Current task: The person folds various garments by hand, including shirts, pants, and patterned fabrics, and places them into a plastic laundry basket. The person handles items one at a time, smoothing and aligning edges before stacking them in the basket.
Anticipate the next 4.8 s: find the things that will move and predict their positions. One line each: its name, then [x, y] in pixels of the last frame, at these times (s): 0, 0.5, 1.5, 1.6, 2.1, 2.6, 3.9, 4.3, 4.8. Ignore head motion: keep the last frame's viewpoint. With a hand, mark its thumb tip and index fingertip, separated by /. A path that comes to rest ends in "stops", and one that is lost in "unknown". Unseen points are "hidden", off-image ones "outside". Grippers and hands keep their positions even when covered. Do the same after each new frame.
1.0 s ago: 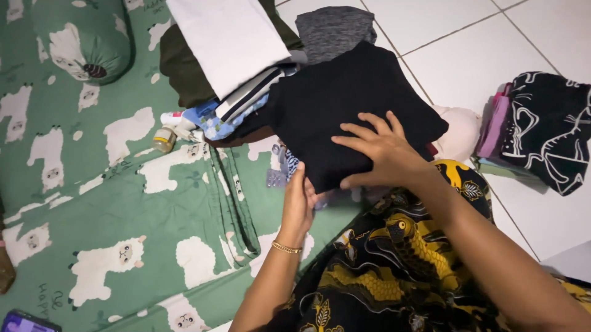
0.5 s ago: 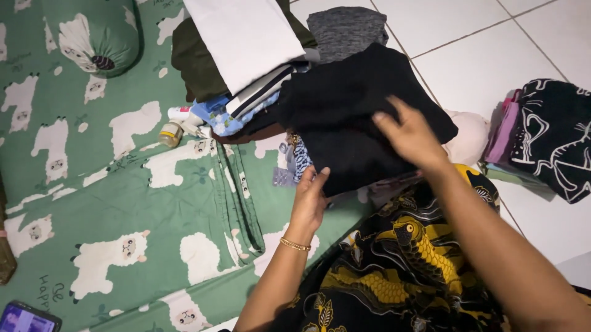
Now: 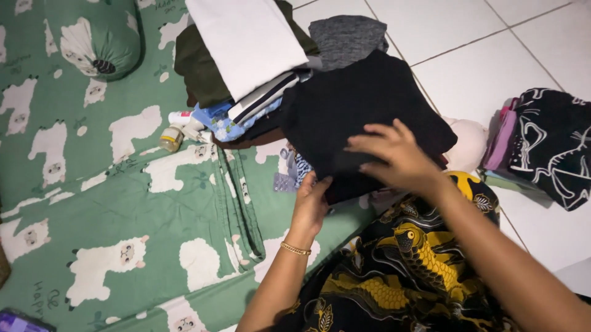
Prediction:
folded black garment: [364, 124] [366, 123] [373, 116] [373, 116] [375, 115] [370, 106] [369, 111] [368, 110] [373, 118]
left hand: [328, 179]/[326, 171] [326, 173]/[322, 164] [409, 168]/[406, 122] [412, 179]/[415, 127] [392, 167]/[410, 119] [382, 144]/[399, 104] [398, 159]/[403, 102] [400, 160]/[403, 104] [406, 186]/[414, 127]
right hand: [365, 165]/[355, 144] [349, 190]/[332, 168] [477, 148]/[495, 129] [487, 159]/[509, 140] [485, 170]/[495, 156] [426, 168]/[435, 137] [415, 152]/[430, 134] [419, 154]/[432, 136] [430, 169]/[439, 161]

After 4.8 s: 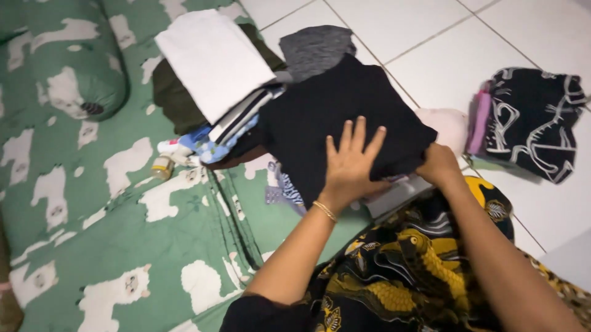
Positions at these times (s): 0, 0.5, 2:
left hand: [387, 189]/[384, 130] [392, 135]/[379, 102] [438, 220]/[439, 199]
right hand: [414, 167]/[422, 157] [428, 156]/[430, 154] [510, 168]/[509, 161]

